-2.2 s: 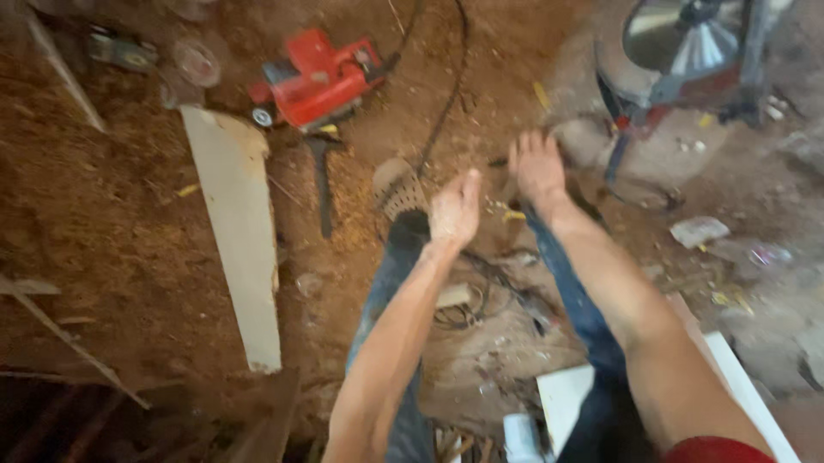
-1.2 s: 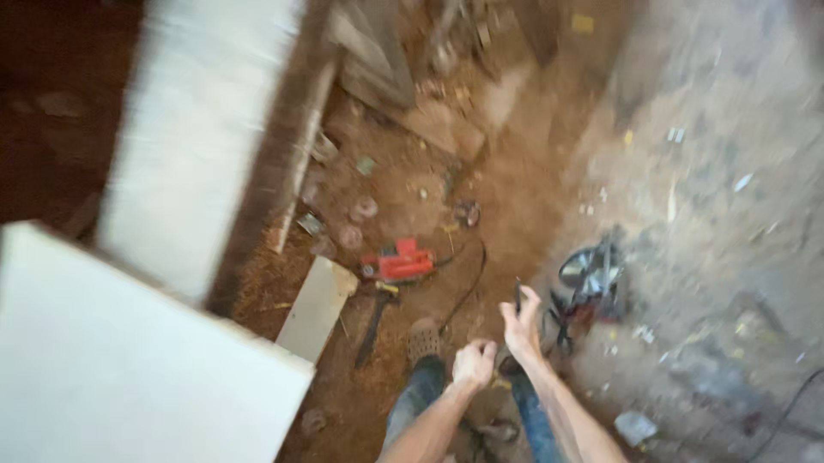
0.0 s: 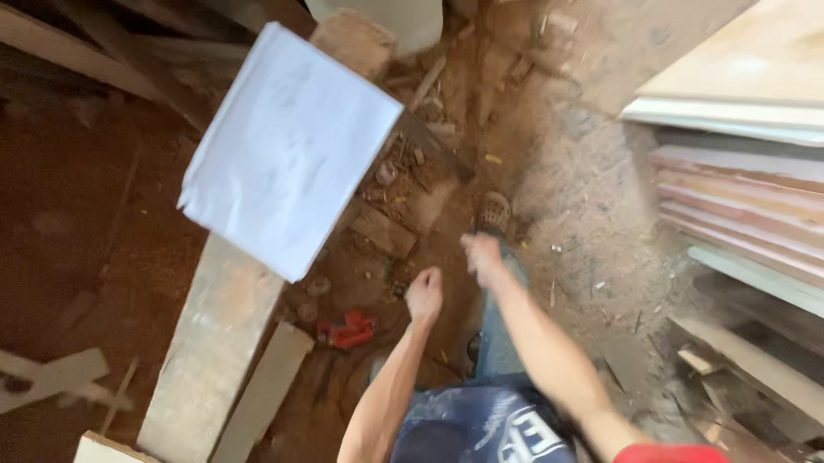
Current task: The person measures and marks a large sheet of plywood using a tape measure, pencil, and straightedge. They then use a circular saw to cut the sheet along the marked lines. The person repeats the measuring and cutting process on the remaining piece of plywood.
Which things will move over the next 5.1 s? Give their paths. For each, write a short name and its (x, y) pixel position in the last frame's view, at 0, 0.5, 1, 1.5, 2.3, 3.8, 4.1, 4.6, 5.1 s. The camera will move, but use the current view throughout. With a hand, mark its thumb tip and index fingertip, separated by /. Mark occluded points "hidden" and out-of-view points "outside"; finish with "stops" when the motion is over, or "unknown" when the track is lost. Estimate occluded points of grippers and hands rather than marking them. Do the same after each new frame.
dark pencil: hidden (484, 123) (463, 96) (514, 51) outside hidden outside outside hidden
metal try square with red handle: hidden (420, 85) (415, 93) (492, 92) outside outside outside outside outside
left hand: (436, 268)/(435, 269) (468, 140)/(467, 148) (445, 179)/(442, 182) (564, 136)/(521, 108) outside outside outside outside outside
right hand: (461, 239)/(468, 246) (472, 136)/(474, 140) (449, 107)/(451, 107) (489, 67)/(493, 66) (360, 454)/(342, 441) outside outside outside outside

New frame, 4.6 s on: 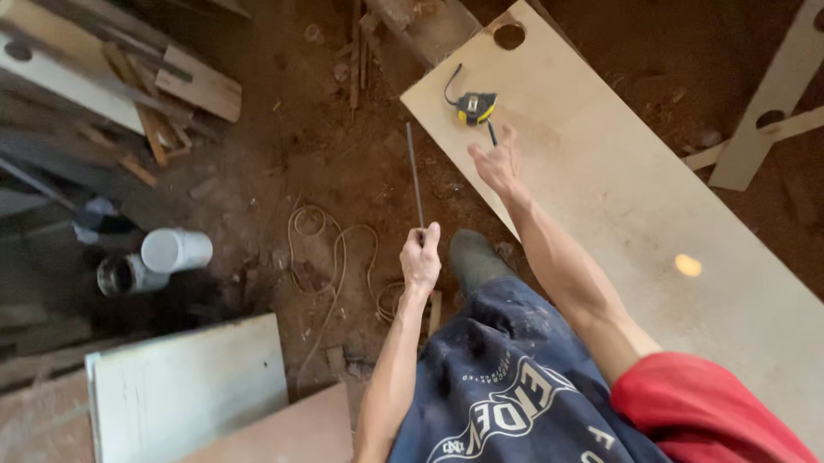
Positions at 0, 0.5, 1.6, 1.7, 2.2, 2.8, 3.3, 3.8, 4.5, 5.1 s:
dark pencil: (492, 134) hidden (607, 413) (643, 427) outside outside outside outside outside outside
metal try square with red handle: (417, 193) (353, 104) (592, 402) (615, 408) outside outside outside outside outside outside
yellow and black tape measure: (475, 108) (426, 32) hidden hidden hidden hidden hidden hidden (462, 41) (462, 41)
long plywood sheet with a round corner hole: (657, 244) (657, 244) (612, 224) (615, 224) (700, 216) (673, 250) (763, 213) (758, 199) (814, 310) (688, 335)
left hand: (434, 225)/(432, 237) (365, 132)/(363, 149) (567, 334)/(615, 327) (587, 331)/(638, 343) (770, 259)/(801, 276) (705, 285)/(742, 297) outside outside outside outside
right hand: (468, 143)/(509, 120) (410, 29)/(436, 15) (616, 404)/(601, 385) (653, 419)/(634, 405) outside outside/(820, 438) outside outside outside outside

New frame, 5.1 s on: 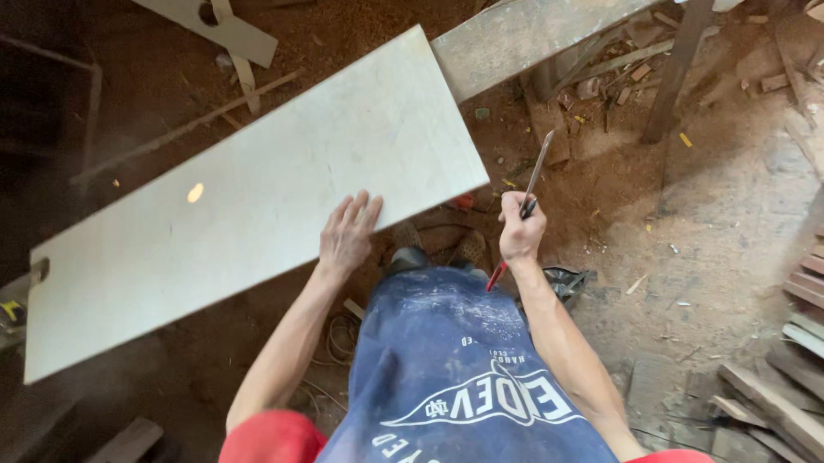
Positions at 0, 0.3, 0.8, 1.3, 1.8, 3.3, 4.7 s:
dark pencil: (527, 207) (507, 174) (474, 116) (498, 180) (494, 167) (515, 167) (459, 81)
metal try square with red handle: (525, 208) (512, 196) (455, 153) (451, 130) (438, 106) stops
long plywood sheet with a round corner hole: (264, 206) (254, 183) (273, 177) stops
left hand: (357, 228)/(376, 197) (376, 194)/(386, 167) (447, 240)/(443, 216) (455, 186)/(446, 172) (443, 192)/(451, 140) (438, 122)/(405, 50) (440, 124)/(406, 45)
right hand: (508, 196)/(503, 201) (506, 177)/(488, 179) (453, 112)/(458, 146) (470, 180)/(471, 182) (467, 166)/(473, 167) (492, 157)/(491, 161) (461, 73)/(449, 67)

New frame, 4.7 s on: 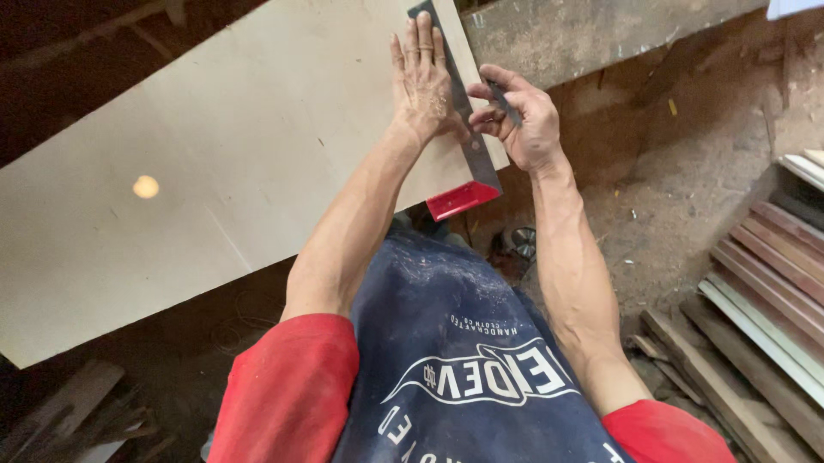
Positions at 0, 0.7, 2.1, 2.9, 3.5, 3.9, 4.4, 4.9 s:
dark pencil: (503, 103) (475, 17) (522, 182) (600, 144) (548, 128) (540, 106) outside (491, 69)
metal try square with red handle: (463, 113) (468, 118) (516, 158) (417, 28) (411, 33) (412, 35) (417, 18) (430, 27)
left hand: (463, 137)/(430, 25) (464, 144)/(430, 29) (458, 150)/(472, 134) outside outside outside outside outside
right hand: (509, 97)/(489, 76) (451, 5)/outside (485, 174)/(491, 193) (581, 103)/(572, 113) (570, 110)/(537, 110) (547, 72)/(532, 76) outside (466, 42)/(460, 53)

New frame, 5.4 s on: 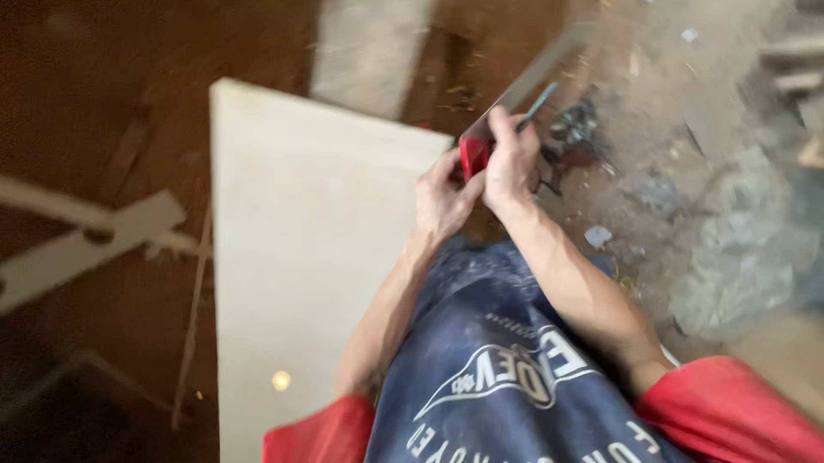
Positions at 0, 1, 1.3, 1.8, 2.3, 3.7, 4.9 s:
dark pencil: (536, 105) (517, 61) (517, 61) (517, 61) hidden hidden hidden
metal try square with red handle: (509, 100) (499, 76) (499, 76) (499, 76) (499, 76) (499, 76) hidden
red and grey circular saw: (574, 132) (574, 132) (573, 130) (610, 145) (644, 137) outside outside
white paper sheets with sketches: outside outside outside outside outside (529, 124) (487, 79)
left hand: (487, 179)/(476, 154) (530, 145)/(531, 155) (503, 167)/(504, 174) (469, 215)/(462, 208) (492, 163)/(485, 157) (564, 172)/(559, 175) (461, 107)/(456, 116)
right hand: (505, 110)/(503, 124) (530, 166)/(528, 157) (538, 166)/(537, 160) (603, 157)/(608, 132) (625, 146)/(630, 149) outside outside

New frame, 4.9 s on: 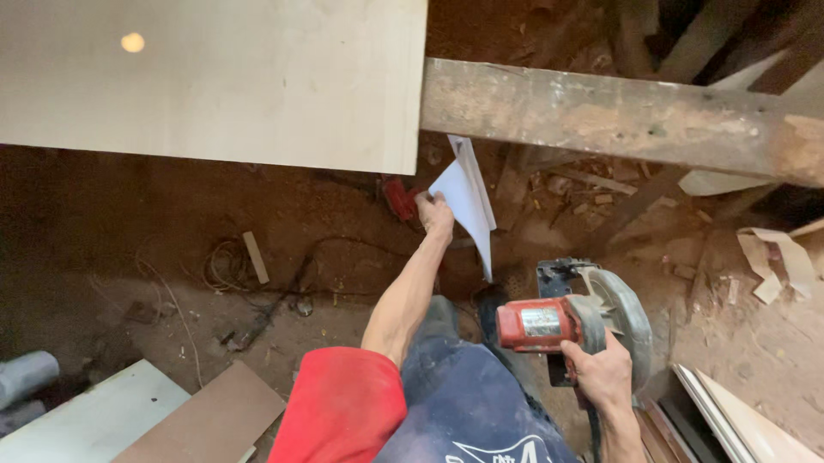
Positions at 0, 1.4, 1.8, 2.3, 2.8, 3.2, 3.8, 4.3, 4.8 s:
long plywood sheet with a round corner hole: (193, 77) (628, 125) (725, 127) (813, 134) (784, 126) (784, 126) (771, 123) (783, 123) (783, 123)
red and grey circular saw: (579, 322) outside outside outside outside outside outside outside outside
left hand: (441, 191)/(433, 191) (759, 221)/(699, 226) (760, 221)/(743, 200) outside (782, 214)/(792, 136) (765, 231)/(802, 152) (718, 229)/(767, 174) (772, 211)/(787, 130) (756, 207)/(776, 130)
right hand: (563, 343)/(573, 339) outside outside outside outside outside outside outside outside

